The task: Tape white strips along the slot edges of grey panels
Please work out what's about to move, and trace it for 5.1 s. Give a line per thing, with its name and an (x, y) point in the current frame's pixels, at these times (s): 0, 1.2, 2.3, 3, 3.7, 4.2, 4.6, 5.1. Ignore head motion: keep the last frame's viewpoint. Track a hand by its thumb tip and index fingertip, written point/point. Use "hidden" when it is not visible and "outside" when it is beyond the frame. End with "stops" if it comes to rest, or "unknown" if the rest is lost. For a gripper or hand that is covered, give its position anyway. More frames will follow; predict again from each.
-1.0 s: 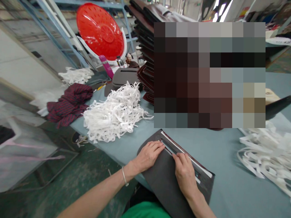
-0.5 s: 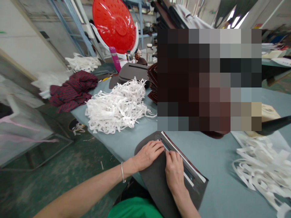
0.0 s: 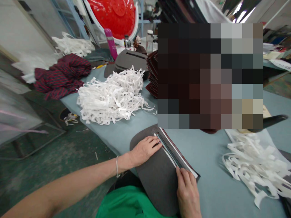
long white strip: (169, 155) (165, 151) (162, 146) (212, 135) (169, 162) (170, 154) stops
left hand: (156, 148)/(163, 145) (151, 144)/(154, 138) (150, 143)/(153, 137) (150, 143)/(152, 137) (159, 149)/(159, 152) (154, 134)/(154, 137) (153, 132)/(154, 135) (153, 133)/(153, 135)
right hand: (179, 179)/(174, 167) (168, 151)/(168, 154) (164, 147)/(164, 150) (214, 142)/(216, 140) (181, 173)/(181, 179) (184, 174)/(183, 177) stops

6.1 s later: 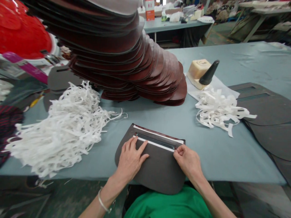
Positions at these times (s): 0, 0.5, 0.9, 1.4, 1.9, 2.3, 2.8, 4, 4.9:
long white strip: (156, 145) (149, 146) (144, 148) (134, 145) (142, 150) (137, 152) (142, 150) stops
left hand: (147, 154)/(147, 141) (157, 158)/(155, 143) (129, 139)/(126, 130) (126, 143)/(125, 139) (131, 144)/(135, 135) (130, 144)/(135, 137) (132, 145)/(136, 138) (139, 148)/(138, 137) (134, 142)/(134, 136)
right hand: (178, 152)/(178, 155) (171, 152)/(168, 153) (149, 144)/(148, 140) (146, 141)/(145, 141) (137, 141)/(134, 139) (169, 158)/(163, 151) (139, 143)/(136, 140) (172, 160)/(166, 155) (166, 154)/(160, 152)

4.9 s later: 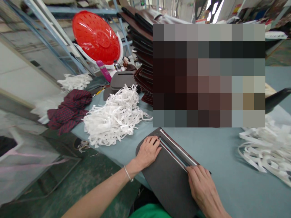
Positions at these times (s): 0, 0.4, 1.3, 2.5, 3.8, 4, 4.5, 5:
grey slotted panel: (170, 173) (169, 173) (164, 170) (166, 174) (169, 174) (174, 164) (186, 160) (181, 154)
long white strip: (174, 157) (165, 149) hidden (176, 167) (176, 158) (186, 157) (182, 166) (176, 158)
left hand: (161, 148)/(161, 142) (159, 147)/(162, 142) (155, 147)/(156, 139) (156, 146)/(160, 140) (171, 173)/(171, 152) (172, 159)/(173, 144) (175, 151)/(184, 148) (147, 124)/(152, 116)
right hand: (191, 175)/(185, 170) (171, 156)/(166, 150) (160, 141)/(158, 140) (163, 150)/(160, 143) (192, 181)/(189, 180) (178, 186)/(176, 184) (193, 168)/(191, 163) (158, 122)/(155, 120)

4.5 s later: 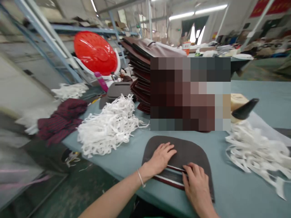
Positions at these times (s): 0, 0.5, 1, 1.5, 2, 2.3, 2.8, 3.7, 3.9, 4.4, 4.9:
grey slotted panel: (178, 162) (173, 157) (173, 157) (173, 157) (173, 157) (173, 157) (173, 157) (173, 157) (173, 153) (173, 154) (171, 153)
long white strip: (176, 169) (170, 162) (170, 162) (170, 162) (170, 162) (170, 162) (170, 162) (170, 162) (170, 159) (161, 153) (158, 153)
long white strip: hidden (148, 125) (171, 137) (176, 168) (171, 168) (170, 169) (170, 169) (171, 167) (170, 166) (161, 159) (158, 160)
left hand: (168, 156)/(177, 152) (143, 131)/(147, 123) (139, 127)/(141, 120) (159, 164)/(161, 170) (149, 157)/(149, 160) (146, 161)/(148, 162) (146, 159)/(147, 161) (154, 174)/(159, 164) (149, 168)/(158, 160) (154, 161)/(156, 156) (152, 160)/(151, 155)
right hand: (186, 171)/(184, 166) (153, 129)/(150, 127) (182, 143)/(182, 146) (195, 167)/(196, 173) (192, 177)/(194, 178) (192, 178)/(196, 181) (191, 177)/(195, 181) (196, 177)/(196, 183) (194, 177)/(193, 176) (173, 164)/(172, 167) (170, 162)/(171, 164)

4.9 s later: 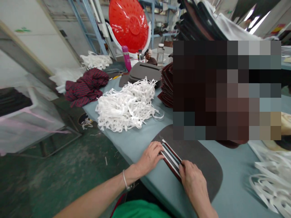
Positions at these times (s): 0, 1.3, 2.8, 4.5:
grey slotted panel: (189, 159) (187, 166) outside hidden
long white strip: (173, 152) (182, 164) hidden hidden
long white strip: (170, 159) (178, 172) hidden hidden
left hand: (164, 156)/(165, 152) (163, 157)/(167, 151) outside unknown
right hand: (182, 166)/(182, 168) (199, 204)/(195, 197) unknown

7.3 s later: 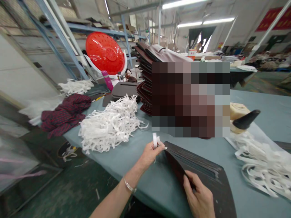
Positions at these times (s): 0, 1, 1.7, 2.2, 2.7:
grey slotted panel: (202, 185) (185, 189) (185, 189) (181, 187) (177, 186)
short curled white strip: (155, 141) (193, 154) (182, 155) (215, 143) (221, 141)
short curled white strip: (160, 144) (191, 158) (185, 159) (222, 148) (224, 147)
left hand: (164, 146)/(163, 145) (192, 166)/(191, 173) (183, 166)/(188, 171) (159, 164)/(162, 159) (157, 160)/(160, 158)
right hand: (185, 178)/(183, 174) (191, 158)/(185, 157) (182, 159)/(182, 161) (219, 142)/(229, 140) (210, 172)/(206, 168)

